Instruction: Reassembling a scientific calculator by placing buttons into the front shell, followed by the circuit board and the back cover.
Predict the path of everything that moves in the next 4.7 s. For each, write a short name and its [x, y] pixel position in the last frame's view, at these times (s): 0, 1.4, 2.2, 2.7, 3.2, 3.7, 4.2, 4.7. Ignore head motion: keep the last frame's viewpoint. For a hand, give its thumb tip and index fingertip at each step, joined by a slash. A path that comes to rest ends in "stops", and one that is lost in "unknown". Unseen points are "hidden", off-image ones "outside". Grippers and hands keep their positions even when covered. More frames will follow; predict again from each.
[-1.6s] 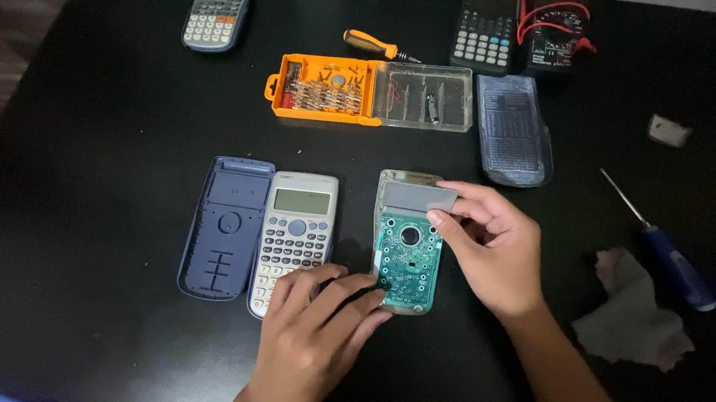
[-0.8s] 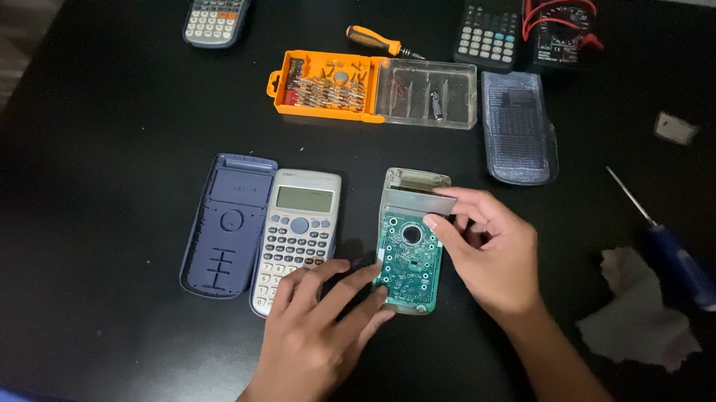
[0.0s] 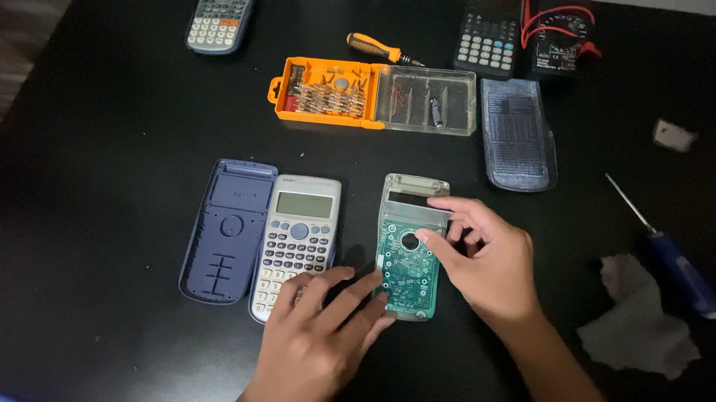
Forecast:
left hand: [389, 321]/[384, 299] [390, 324]/[401, 271] [408, 317]/[401, 273] [407, 315]/[402, 271] [410, 314]/[399, 271] stops
right hand: [421, 234]/[430, 200] [420, 240]/[434, 191] [411, 265]/[434, 183] [413, 268]/[418, 208] [413, 245]/[421, 195] [413, 233]/[404, 195] [412, 242]/[406, 204] [422, 244]/[416, 214]

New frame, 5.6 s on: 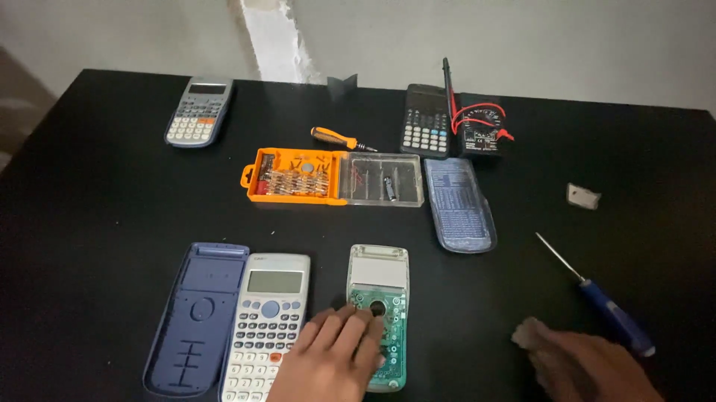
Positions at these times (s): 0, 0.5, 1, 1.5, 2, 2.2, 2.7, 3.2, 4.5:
grey cleaning cloth: [546, 355] [362, 276] [394, 280] [374, 276] [367, 278] [372, 275] [370, 278] [402, 289] [545, 325]
left hand: [384, 358]/[384, 320] [385, 353]/[375, 297] [387, 347]/[371, 301] [389, 352]/[379, 299] [385, 340]/[378, 297] [387, 338]/[381, 299] [392, 360]/[378, 296] [391, 358]/[382, 313] [370, 316]/[372, 290]
right hand: [541, 359]/[529, 319] [380, 278]/[358, 259] [424, 293]/[396, 283] [405, 286]/[381, 280] [398, 287]/[374, 280] [407, 288]/[386, 281] [400, 283]/[383, 284] [419, 291]/[398, 287] [418, 253]/[419, 220]

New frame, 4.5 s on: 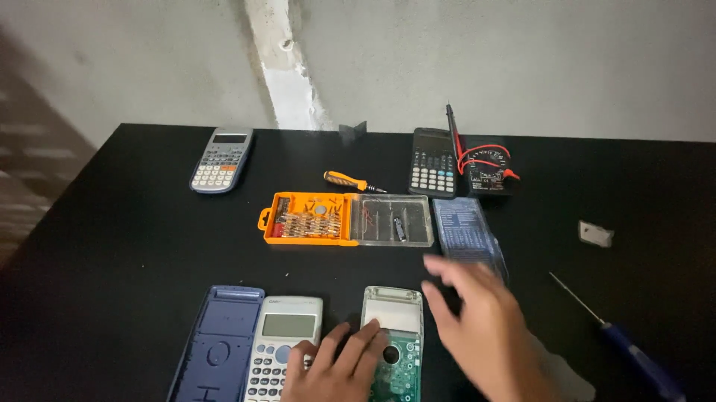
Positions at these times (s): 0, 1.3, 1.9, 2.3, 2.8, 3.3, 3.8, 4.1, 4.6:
small black battery: [399, 229] [397, 269] [393, 282] [389, 283] [399, 275] [395, 280] [382, 284] [376, 289] [388, 290]
left hand: [381, 361]/[382, 334] outside/[385, 337] [402, 381]/[391, 336] [389, 306]/[382, 281] [356, 285]/[368, 263] [374, 316]/[373, 284] [377, 302]/[376, 286] [374, 302]/[373, 284] [368, 292]/[375, 285]
right hand: [427, 295]/[426, 261] [406, 271]/[403, 260] [402, 296]/[397, 269] [406, 305]/[405, 282] [403, 278]/[397, 256] [394, 286]/[397, 266] [390, 288]/[376, 272] [388, 294]/[382, 283] [403, 306]/[389, 280]

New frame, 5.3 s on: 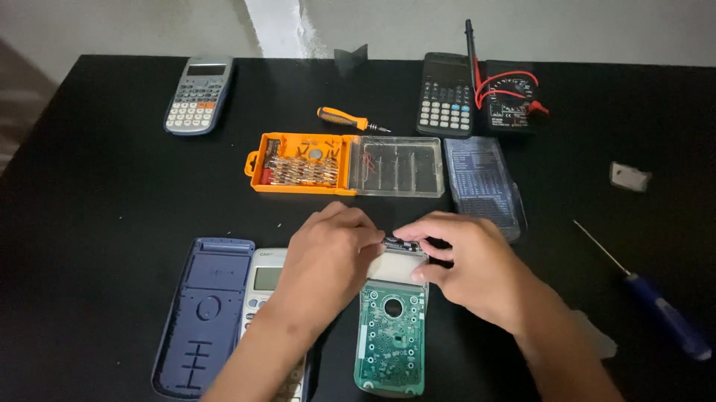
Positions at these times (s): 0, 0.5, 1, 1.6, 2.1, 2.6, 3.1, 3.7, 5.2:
left hand: [375, 244]/[384, 238] [373, 242]/[375, 243] [402, 271]/[379, 241] [383, 239]/[390, 249] [394, 245]/[396, 241] [418, 382]/[408, 300] [389, 376]/[402, 318] [387, 384]/[406, 312] [393, 384]/[404, 352]
right hand: [413, 276]/[393, 234] [417, 273]/[398, 232] [423, 271]/[401, 230] [420, 272]/[401, 233] [423, 272]/[403, 232] [421, 267]/[399, 233] [417, 274]/[397, 235] [410, 314]/[390, 237] [411, 300]/[393, 231]

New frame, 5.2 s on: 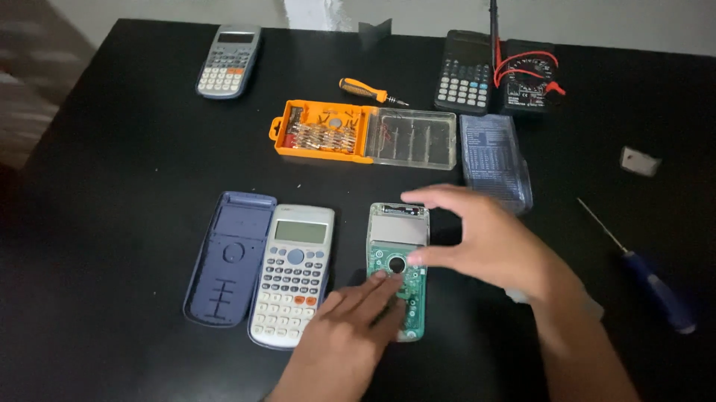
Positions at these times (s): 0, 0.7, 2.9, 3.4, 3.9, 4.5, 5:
blue calculator back cover: [230, 258] [230, 258] [191, 258] [337, 294] [549, 337] [462, 275] [419, 250]
left hand: [392, 334]/[404, 307] [383, 344]/[411, 297] [216, 269]/[159, 234] [292, 308]/[305, 285] [428, 363]/[439, 317] [418, 336]/[378, 227] [394, 295]/[388, 206]
right hand: [414, 260]/[402, 197] [637, 296]/[683, 264] [664, 281]/[664, 283] [479, 364]/[461, 313] [575, 362]/[580, 300] [462, 226]/[484, 173] [447, 234]/[471, 188]

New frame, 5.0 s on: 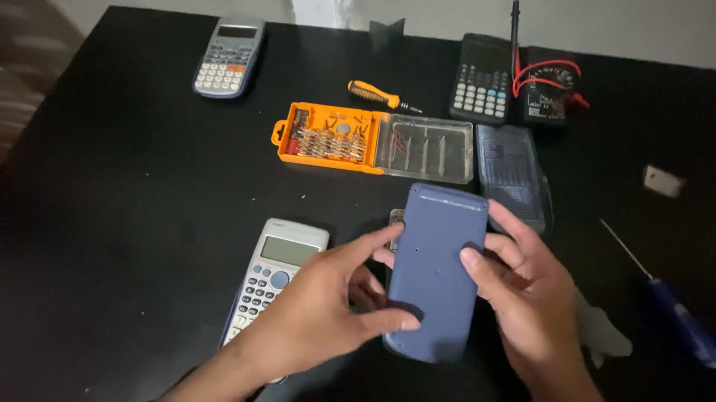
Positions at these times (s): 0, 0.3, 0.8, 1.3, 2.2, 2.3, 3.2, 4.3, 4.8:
blue calculator back cover: [437, 274] [432, 273] [431, 273] [426, 275] [422, 278] [422, 278] [419, 281] [420, 276] [421, 282]
left hand: [413, 328]/[404, 223] [406, 322]/[401, 226] [405, 327]/[400, 231] [402, 325]/[399, 229] [403, 320]/[393, 232] [402, 316]/[393, 231] [402, 292]/[387, 235] [395, 253]/[380, 209] [405, 246]/[407, 219]
right hand: [467, 256]/[491, 205] [455, 271]/[487, 203] [450, 275]/[483, 208] [445, 276]/[478, 208] [442, 273]/[468, 213] [441, 273]/[466, 214] [440, 270]/[451, 231] [414, 284]/[461, 216] [411, 292]/[485, 209]

